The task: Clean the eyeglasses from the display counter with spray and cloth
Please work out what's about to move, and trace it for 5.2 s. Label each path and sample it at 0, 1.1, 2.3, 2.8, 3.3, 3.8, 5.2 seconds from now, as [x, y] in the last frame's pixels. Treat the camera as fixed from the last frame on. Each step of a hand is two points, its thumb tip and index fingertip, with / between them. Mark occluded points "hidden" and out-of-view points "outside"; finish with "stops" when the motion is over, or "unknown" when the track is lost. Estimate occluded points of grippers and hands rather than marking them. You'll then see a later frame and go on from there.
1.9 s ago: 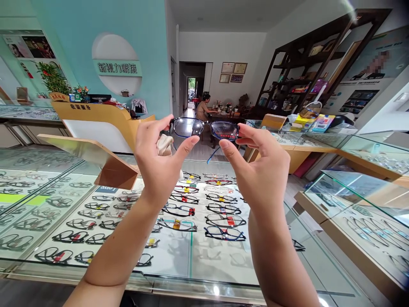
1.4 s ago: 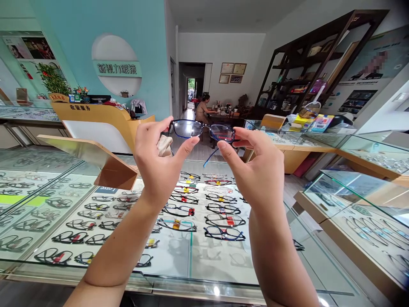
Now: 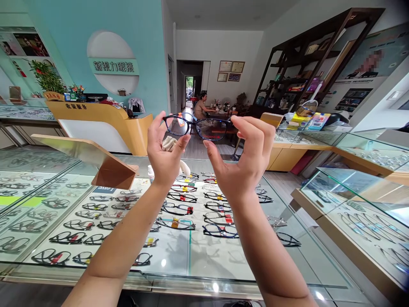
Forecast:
dark blue-framed eyeglasses: [195, 126] [197, 131] [197, 128] [195, 128] [197, 129] [197, 128] [198, 134]
left hand: [191, 138]/[163, 110] [193, 142]/[163, 119] [190, 136]/[170, 118] [192, 136]/[165, 115] [193, 139]/[166, 116] [191, 138]/[169, 117] [193, 142]/[172, 118]
right hand: [209, 143]/[228, 112] [207, 142]/[219, 121] [209, 140]/[225, 122] [207, 141]/[216, 126] [209, 141]/[222, 120] [211, 141]/[225, 118] [232, 137]/[228, 133]

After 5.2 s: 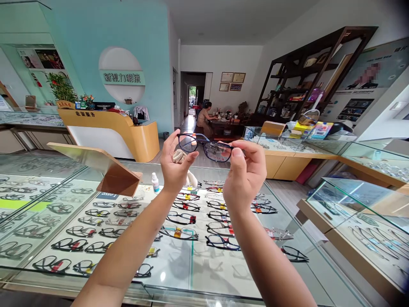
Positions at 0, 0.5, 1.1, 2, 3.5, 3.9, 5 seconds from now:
dark blue-framed eyeglasses: [203, 146] [210, 150] [209, 161] [232, 171] hidden hidden hidden
beige cleaning cloth: [180, 158] [183, 158] [182, 166] [210, 229] hidden hidden [186, 228]
left hand: [198, 153]/[179, 129] [204, 157]/[194, 130] [209, 170]/[201, 136] [242, 182]/[232, 179] [265, 222]/[262, 213] [260, 211]/[257, 201] [219, 187]/[208, 185]
right hand: [235, 149]/[232, 146] [219, 153]/[217, 149] [213, 163]/[213, 165] [236, 183]/[230, 177] [323, 258]/[353, 288] [323, 257]/[355, 289] [313, 244]/[333, 272]

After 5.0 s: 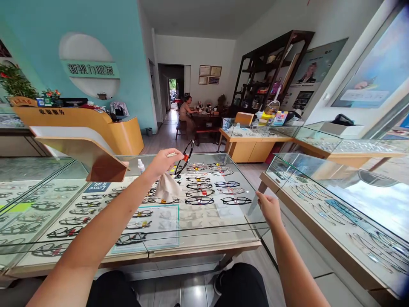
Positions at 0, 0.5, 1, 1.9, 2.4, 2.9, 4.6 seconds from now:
black eyeglasses with red tag: [185, 159] [170, 163] [172, 170] [173, 170] [177, 172] [178, 172] [181, 164]
beige cleaning cloth: [167, 187] [154, 190] [161, 187] [163, 187] [165, 187] [165, 187] [161, 186]
left hand: [187, 157]/[181, 159] [170, 163]/[168, 165] [173, 170]/[170, 172] [172, 170]/[170, 173] [176, 172]/[175, 175] [177, 172]/[176, 175] [168, 168]/[168, 166]
right hand: [253, 191]/[263, 205] [177, 166]/[178, 169] [173, 173]/[176, 178] [190, 163]/[189, 166] [180, 169]/[192, 161] [186, 170]/[191, 156] [176, 172]/[175, 166]

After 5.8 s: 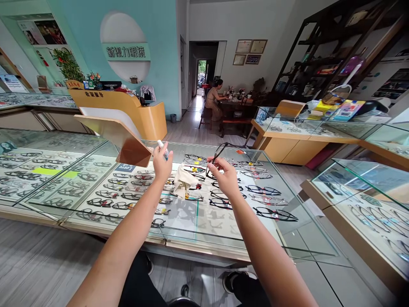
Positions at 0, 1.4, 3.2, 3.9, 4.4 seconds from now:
black eyeglasses with red tag: [215, 159] [198, 171] [212, 163] stops
small white spray bottle with blue label: [164, 151] [186, 166] [165, 156] stops
left hand: [171, 152]/[169, 143] [190, 157]/[188, 173] [171, 158]/[168, 155] [174, 157]/[170, 153] [181, 162]/[180, 165]
right hand: [209, 164]/[207, 163] [199, 173]/[192, 179] [214, 161]/[205, 163] stops

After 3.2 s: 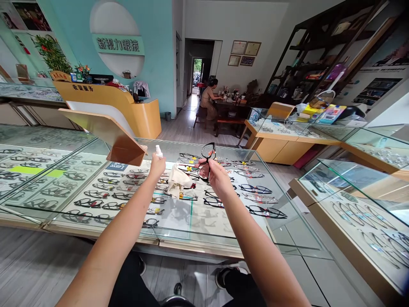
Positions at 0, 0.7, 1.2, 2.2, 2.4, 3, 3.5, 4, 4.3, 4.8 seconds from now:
black eyeglasses with red tag: [206, 162] [207, 161] [207, 161] [203, 164] [205, 163] [202, 165] [204, 164] [201, 165] [199, 167] [197, 169]
beige cleaning cloth: [179, 180] [179, 180] [180, 172] [184, 168] [183, 168] [186, 169] [185, 168] [182, 164] [182, 166] [184, 171]
left hand: [165, 157]/[163, 153] [168, 155]/[164, 151] [175, 160]/[174, 163] [190, 157]/[183, 160] [186, 154]/[183, 157] [194, 161]/[192, 163] [191, 158]/[189, 161] [177, 153]/[177, 156] [179, 152]/[181, 155] [186, 156]/[187, 160]
right hand: [209, 160]/[200, 162] [211, 159]/[201, 162] [211, 159]/[202, 164] [207, 162]/[199, 167] [208, 161]/[201, 166] [206, 162]/[198, 169] [207, 162]/[200, 168] [204, 163]/[197, 171] [203, 164]/[195, 173] [200, 167]/[192, 174]

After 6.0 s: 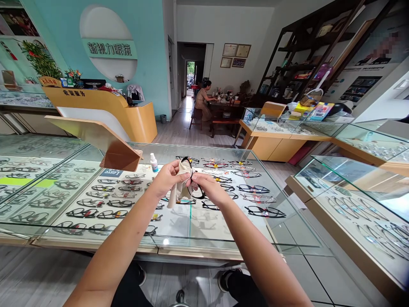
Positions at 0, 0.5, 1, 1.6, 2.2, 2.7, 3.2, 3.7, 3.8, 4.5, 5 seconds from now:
left hand: [193, 177]/[187, 171] [189, 166]/[186, 173] [196, 176]/[186, 171] [194, 174]/[188, 170] [191, 167]/[188, 170] [189, 164]/[183, 173] [195, 175]/[186, 171] [189, 165]/[187, 167] [191, 168]/[190, 166] [188, 164]/[189, 166] [187, 162]/[187, 170]

